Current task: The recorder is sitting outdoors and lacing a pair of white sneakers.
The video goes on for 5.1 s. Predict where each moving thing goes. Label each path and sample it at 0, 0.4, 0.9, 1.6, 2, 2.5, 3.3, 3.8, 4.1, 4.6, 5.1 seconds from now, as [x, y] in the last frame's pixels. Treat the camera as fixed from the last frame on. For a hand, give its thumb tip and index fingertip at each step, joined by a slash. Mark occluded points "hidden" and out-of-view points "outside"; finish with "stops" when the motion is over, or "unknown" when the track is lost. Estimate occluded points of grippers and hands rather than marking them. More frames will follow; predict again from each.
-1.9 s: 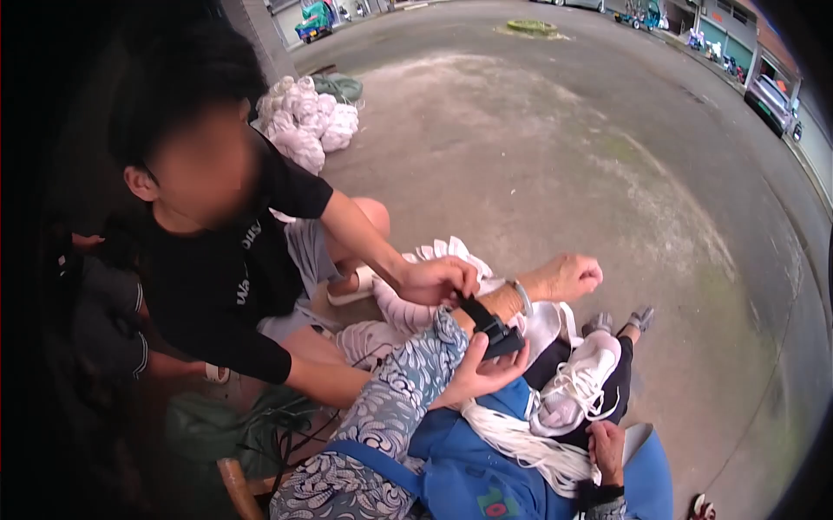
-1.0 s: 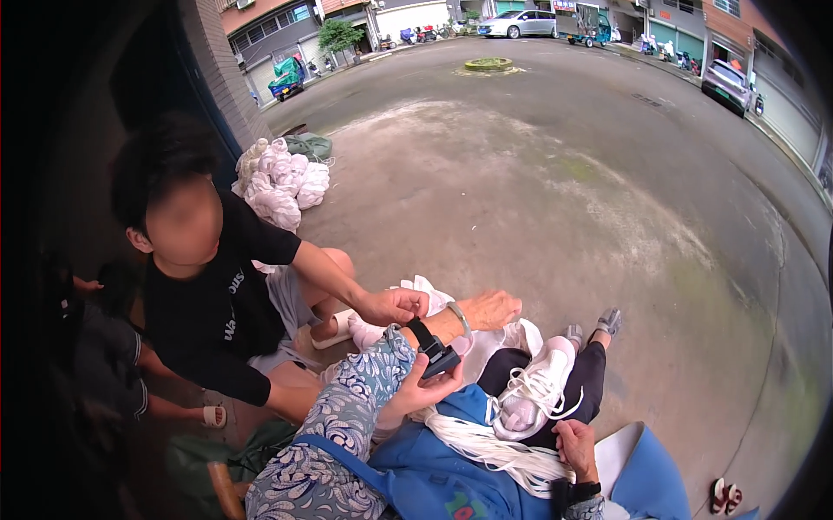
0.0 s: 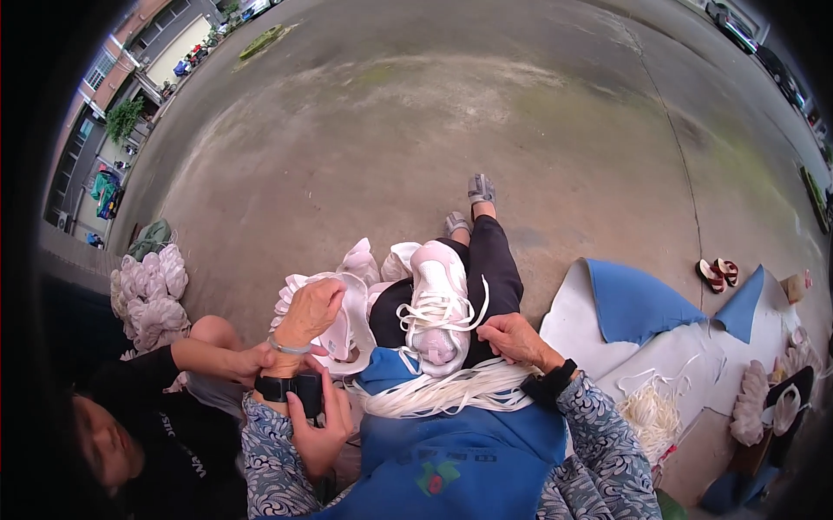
left hand: [289, 393]/[319, 368] [337, 314]/[333, 305] [346, 309]/[345, 308] [355, 310]/[353, 309] [356, 311]/[355, 310] [357, 307]/[354, 305] [353, 305]/[354, 300] [416, 355]/[404, 334] [417, 338]/[408, 314] [424, 339]/[423, 329] [427, 347]/[424, 334]
right hand: [480, 329]/[483, 344] [487, 329]/[490, 341] [488, 328]/[492, 342] [490, 326]/[494, 339] [491, 324]/[496, 338] [496, 319]/[501, 333] [490, 319]/[494, 333] [473, 345]/[480, 341] [462, 335]/[469, 323] [481, 335]/[484, 327] [491, 325]/[484, 303]

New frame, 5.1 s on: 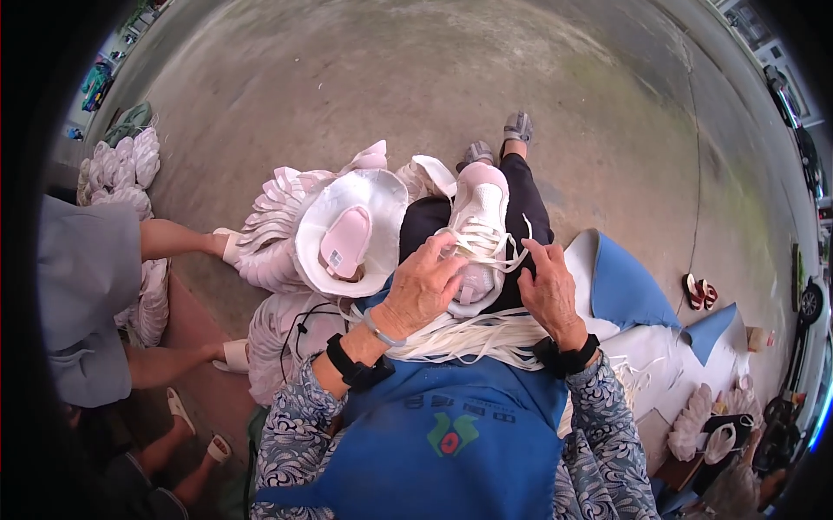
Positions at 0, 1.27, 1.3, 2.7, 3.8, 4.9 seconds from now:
left hand: [455, 279]/[458, 264] [439, 266]/[442, 261] [439, 268]/[442, 262] [453, 243]/[445, 236] [458, 294]/[436, 292] [441, 293]/[435, 294]
right hand: [527, 271]/[527, 245] [536, 263]/[521, 274] [536, 260]/[522, 270] [513, 245]/[511, 234] [486, 266]/[492, 262] [516, 287]/[513, 273]

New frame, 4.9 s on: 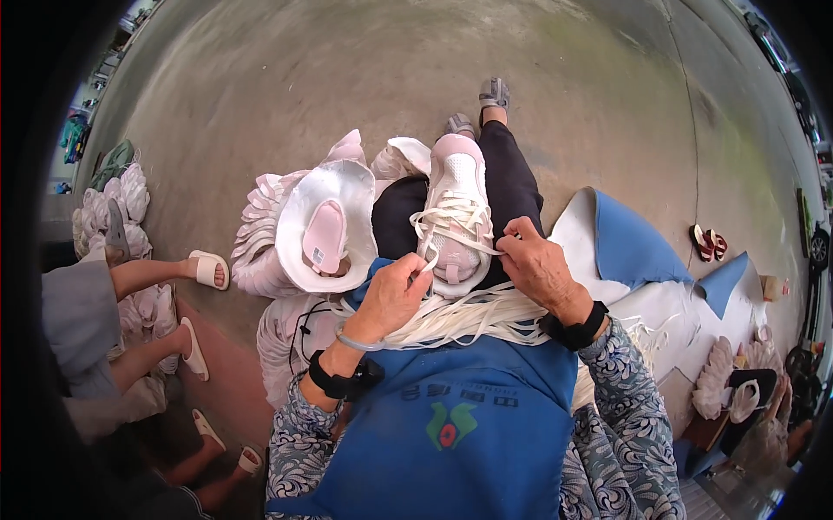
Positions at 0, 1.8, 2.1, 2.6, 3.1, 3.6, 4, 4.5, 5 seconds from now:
white and pink sneaker upper: [457, 214] [458, 207] [458, 197] [459, 197] [452, 177] [451, 157] [461, 195] [462, 197] [455, 214]
white shoelace: [454, 225] [455, 217] [459, 217] [466, 212] [455, 192] [458, 203] [460, 211] [460, 213] [454, 225]
left hand: [429, 275]/[424, 278] [481, 257]/[475, 252] [483, 255]/[484, 247] [484, 248]/[495, 243] [476, 233]/[483, 226] [467, 228]/[472, 226] [480, 244]/[476, 240] [483, 246]/[478, 243] [426, 257]/[424, 256]
right hand: [507, 258]/[502, 245] [503, 248]/[500, 241] [507, 248]/[507, 247] [512, 240]/[517, 241] [504, 230]/[507, 228] [488, 234]/[493, 221] [491, 255]/[496, 239] [496, 253]/[492, 237] [487, 263]/[506, 228]

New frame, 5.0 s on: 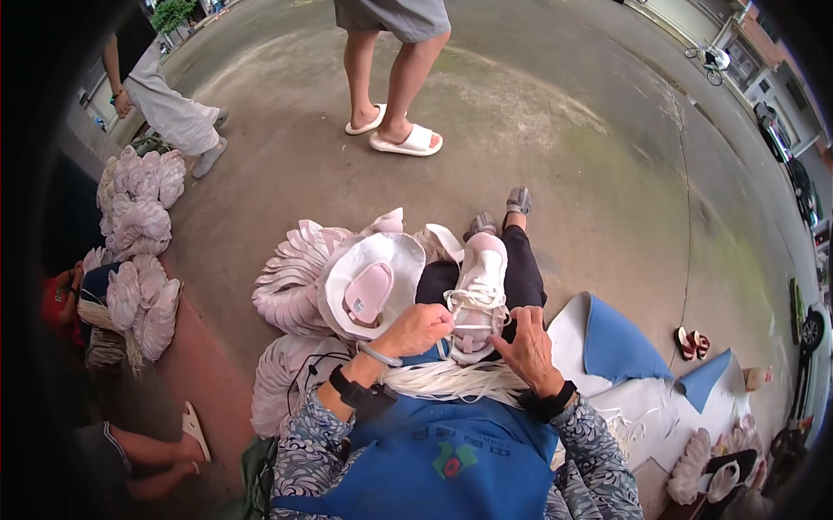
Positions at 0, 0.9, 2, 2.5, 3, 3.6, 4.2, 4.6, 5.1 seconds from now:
left hand: [449, 326]/[446, 326] [428, 323]/[426, 327] [447, 337]/[440, 338] [474, 376]/[467, 380] [463, 364]/[459, 368] [448, 354]/[441, 353] [456, 311]/[453, 303] [451, 311]/[444, 311] [459, 312]/[448, 309]
right hand: [495, 340]/[515, 314] [486, 334]/[490, 326] [509, 332]/[510, 326] [495, 329]/[495, 304] [500, 305]/[499, 295] [506, 314]/[507, 306] [502, 319]/[506, 316] [506, 316]/[513, 304] [510, 318]/[512, 312]

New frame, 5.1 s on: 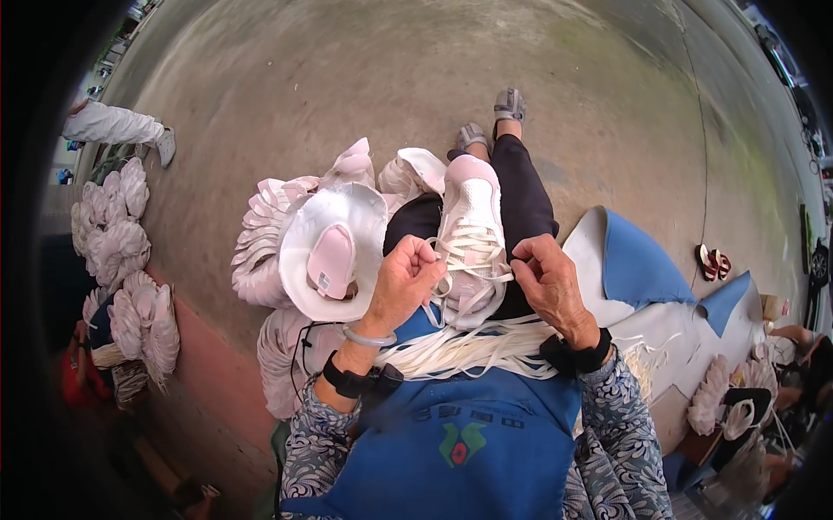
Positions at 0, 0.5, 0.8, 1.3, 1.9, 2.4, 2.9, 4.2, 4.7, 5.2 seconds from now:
left hand: [447, 268]/[432, 266] [441, 254]/[436, 253] [435, 247]/[432, 243] [441, 261]/[441, 247] [436, 245]/[447, 255] [434, 255]/[439, 259] [433, 253]/[438, 257] [431, 299]/[429, 296] [468, 327]/[460, 305] [455, 316]/[447, 311]
right hand: [515, 266]/[516, 257] [509, 248]/[510, 236] [525, 241]/[525, 230] [508, 291]/[503, 278] [509, 284]/[507, 271] [507, 263]/[507, 260] [511, 271]/[503, 259] [518, 284]/[521, 266] [500, 280]/[507, 261] [509, 286]/[517, 271]

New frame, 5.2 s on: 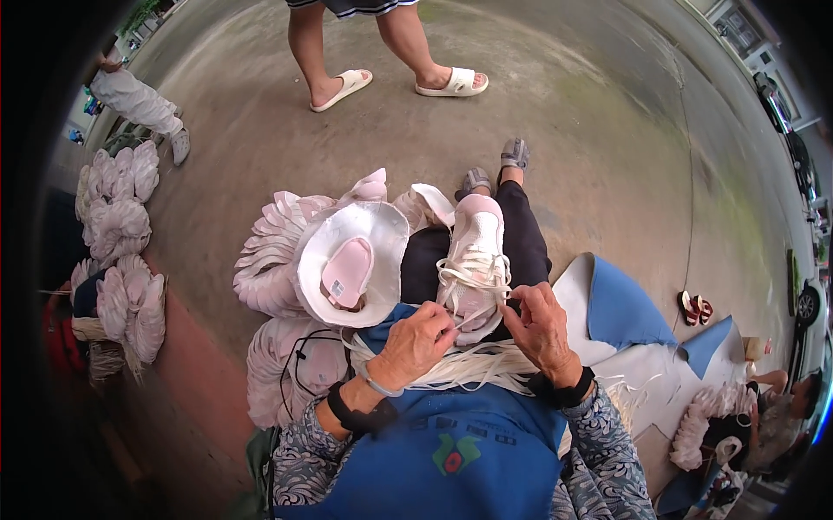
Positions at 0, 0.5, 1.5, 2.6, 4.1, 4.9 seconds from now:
left hand: [455, 334]/[448, 329] [462, 321]/[454, 317] [463, 298]/[464, 285] [450, 283]/[439, 283] stops
right hand: [506, 309]/[515, 296] [477, 319]/[477, 315] [491, 303]/[498, 288] [506, 326]/[508, 302] [513, 299]/[508, 287] [518, 314]/[521, 307]

